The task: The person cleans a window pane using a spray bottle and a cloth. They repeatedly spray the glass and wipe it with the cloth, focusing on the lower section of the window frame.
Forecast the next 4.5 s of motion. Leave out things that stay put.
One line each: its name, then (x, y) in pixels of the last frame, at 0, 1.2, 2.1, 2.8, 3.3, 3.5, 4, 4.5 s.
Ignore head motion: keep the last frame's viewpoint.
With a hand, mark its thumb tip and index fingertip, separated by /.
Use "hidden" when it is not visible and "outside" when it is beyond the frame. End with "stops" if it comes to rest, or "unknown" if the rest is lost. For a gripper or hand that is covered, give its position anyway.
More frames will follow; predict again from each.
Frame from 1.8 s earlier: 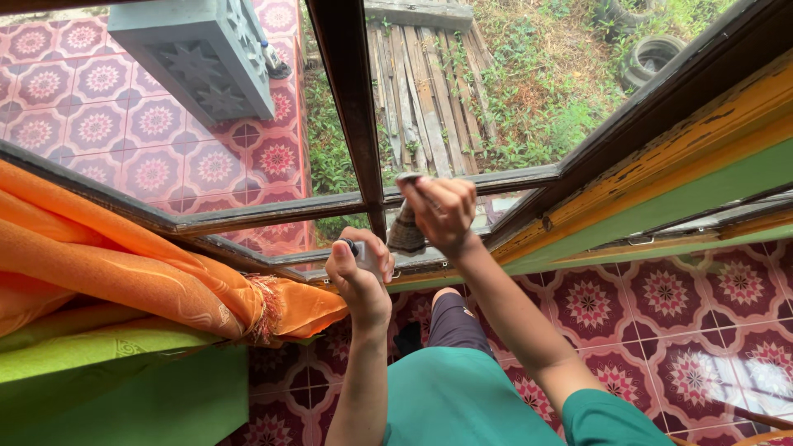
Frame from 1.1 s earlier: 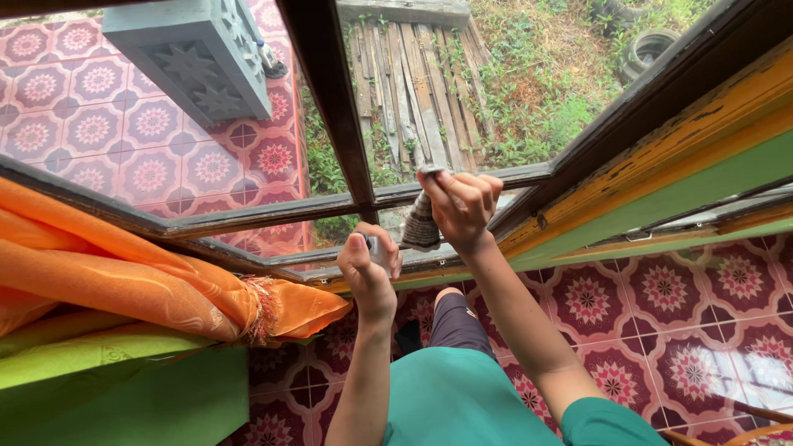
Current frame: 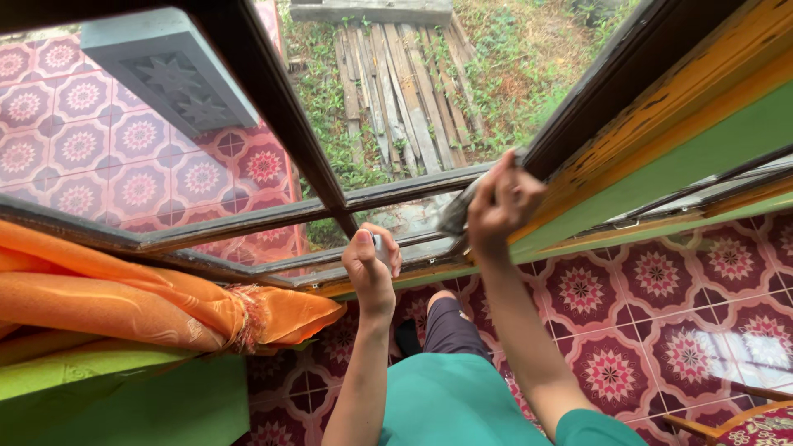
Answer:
striped grey-white cloth: (460, 208) (487, 209) (482, 242) (459, 273) (458, 289) (460, 289) (440, 272) (442, 281)
small clear spray bottle with black nozzle: (377, 245) (416, 265) (462, 254) (467, 247) (475, 253) (478, 251) (488, 242) (500, 250)
left hand: (359, 233)/(389, 250) (403, 248)/(420, 268) (462, 249)/(453, 228) (451, 253)/(446, 225) (461, 268)/(455, 252) (463, 270)/(454, 256) (434, 267)/(416, 243) (436, 271)/(426, 258)
right hand: (501, 163)/(510, 148) (506, 190)/(502, 184) (474, 262)/(471, 237) (468, 264)/(469, 242) (480, 269)/(473, 250) (485, 266)/(472, 240) (491, 253)/(477, 233) (514, 218)/(493, 255)

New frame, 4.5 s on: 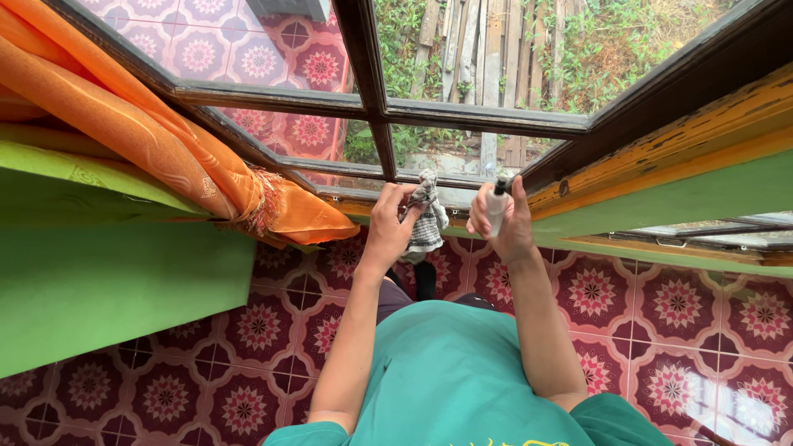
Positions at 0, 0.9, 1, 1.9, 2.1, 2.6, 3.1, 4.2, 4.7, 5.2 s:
striped grey-white cloth: (425, 218) (423, 213) (425, 209) (457, 169) (482, 163) (468, 161) (487, 158) (497, 168) (506, 177) (520, 167)
small clear spray bottle with black nozzle: (496, 208) (485, 207) (491, 208) (512, 216) (529, 208) (544, 207) (546, 211) (557, 214) (558, 233) (566, 240)
left hand: (422, 205)/(417, 190) (421, 197)/(407, 183) (420, 194)/(410, 177) (456, 157)/(451, 141) (480, 154)/(481, 141) (462, 154)/(455, 142) (486, 156)/(490, 142) (489, 152)/(486, 139) (500, 168)/(508, 148) (516, 163)/(524, 148)
right hand: (522, 180)/(487, 211) (518, 180)/(484, 197) (513, 178)/(492, 197) (534, 183)/(521, 194) (556, 175)/(538, 190) (559, 182)/(549, 191) (544, 187)/(546, 193) (553, 198)/(544, 197) (548, 216)/(541, 212) (557, 225)/(550, 220)

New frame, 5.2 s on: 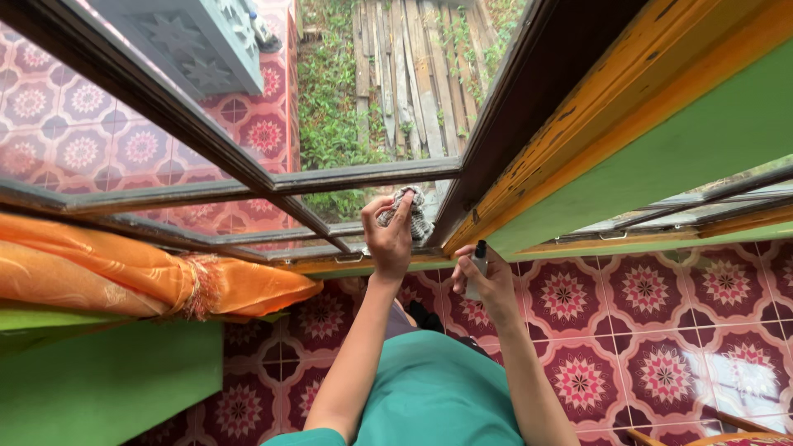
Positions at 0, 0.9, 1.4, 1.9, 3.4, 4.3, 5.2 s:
striped grey-white cloth: (413, 212) (415, 219) (426, 217) (439, 210) (445, 204) (377, 214) (309, 219)
small clear spray bottle with black nozzle: (476, 273) (473, 265) (474, 261) (474, 255) (480, 251) (442, 250) (381, 247)
left hand: (410, 208)/(409, 194) (405, 212)/(400, 199) (419, 207)/(420, 193) (432, 200)/(440, 187) (431, 204)/(447, 178) (357, 201)/(362, 185) (289, 208)/(277, 197)
right hand: (463, 260)/(459, 255) (460, 253)/(458, 255) (459, 249)/(459, 254) (464, 244)/(463, 246) (464, 242)/(466, 232) (424, 243)/(426, 248) (364, 238)/(369, 242)

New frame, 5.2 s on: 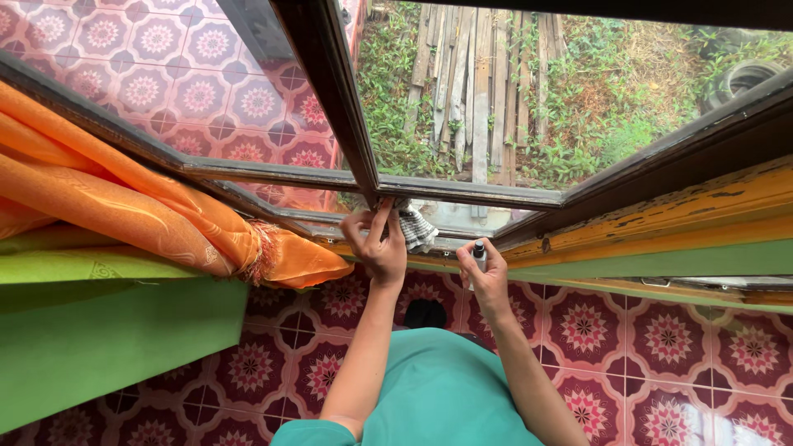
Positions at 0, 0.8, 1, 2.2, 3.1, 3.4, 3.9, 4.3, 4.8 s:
striped grey-white cloth: (414, 224) (411, 223) (409, 223) (404, 241) (408, 233) (418, 225) (439, 224) (479, 225) (523, 227)
small clear spray bottle with black nozzle: (476, 264) (476, 263) (470, 265) (478, 274) (475, 286) (482, 283) (500, 275) (529, 274) (570, 271)
left hand: (393, 209)/(388, 198) (392, 208)/(388, 199) (394, 212)/(388, 202) (390, 232)/(388, 227) (393, 221)/(388, 213) (396, 208)/(388, 197) (423, 212)/(421, 206) (471, 213)/(471, 208) (537, 227)/(557, 211)
right hand: (460, 252)/(462, 257) (461, 249)/(462, 255) (455, 251)/(457, 256) (465, 259)/(465, 265) (461, 272)/(462, 278) (467, 269)/(469, 275) (484, 262)/(485, 267) (512, 260)/(514, 265) (559, 257)/(558, 256)

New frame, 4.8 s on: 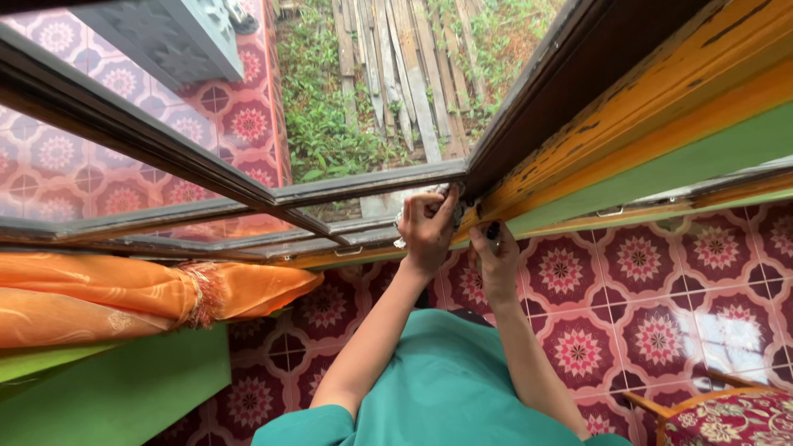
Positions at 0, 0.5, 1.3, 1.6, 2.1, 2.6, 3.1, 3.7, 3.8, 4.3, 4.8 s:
striped grey-white cloth: (431, 211) (443, 210) (420, 205) (383, 219) (370, 221) (397, 212) (399, 218) (456, 206) (455, 207) (459, 203) (475, 203)
small clear spray bottle with black nozzle: (489, 240) (500, 237) (482, 222) (468, 227) (464, 236) (482, 238) (483, 233) (512, 231) (512, 231) (512, 230) (525, 234)
left hand: (446, 206)/(456, 187) (457, 206)/(468, 188) (408, 195)/(407, 186) (362, 207)/(355, 199) (347, 214)/(338, 208) (388, 206)/(383, 204) (383, 213)/(377, 210) (444, 201)/(445, 194) (441, 200)/(441, 193) (451, 200)/(448, 191) (471, 198)/(475, 187)
right hand: (474, 230)/(476, 228) (484, 224)/(488, 224) (469, 210)/(468, 215) (452, 215)/(455, 220) (449, 225)/(453, 231) (470, 226)/(472, 231) (470, 221)/(472, 226) (501, 218)/(503, 219) (503, 218)/(505, 218) (500, 218)/(501, 219) (516, 220)/(519, 219)

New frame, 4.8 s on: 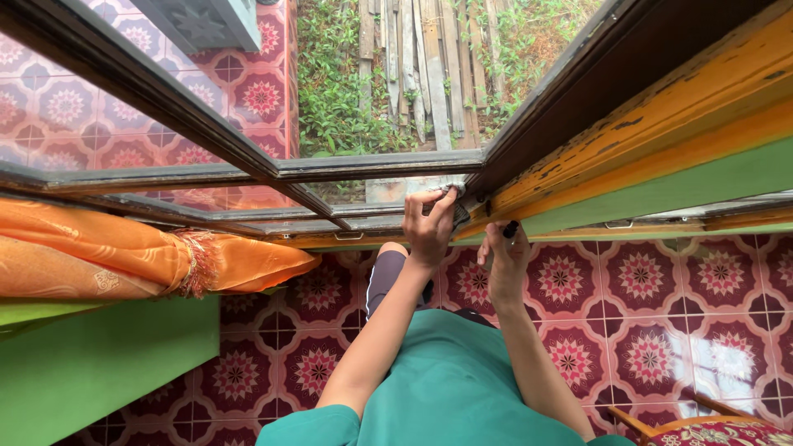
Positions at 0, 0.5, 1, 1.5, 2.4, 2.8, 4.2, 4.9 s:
striped grey-white cloth: (452, 206) (435, 209) (404, 206) (376, 215) (330, 225) (329, 233) (321, 215) (327, 217)
small clear spray bottle with black nozzle: (499, 243) (486, 235) (468, 236) (457, 229) (405, 242) (378, 259) (395, 252) (399, 253)
left hand: (450, 200)/(454, 190) (425, 200)/(424, 194) (397, 197)/(392, 198) (352, 204)/(349, 202) (308, 217)/(300, 215) (310, 225)/(303, 221) (300, 211)/(291, 212) (304, 211)/(294, 210)
right hand: (492, 227)/(495, 227) (477, 220)/(479, 221) (457, 222)/(460, 225) (447, 217)/(449, 221) (391, 227)/(395, 234) (382, 230)/(375, 250) (408, 225)/(393, 245) (411, 227)/(397, 246)

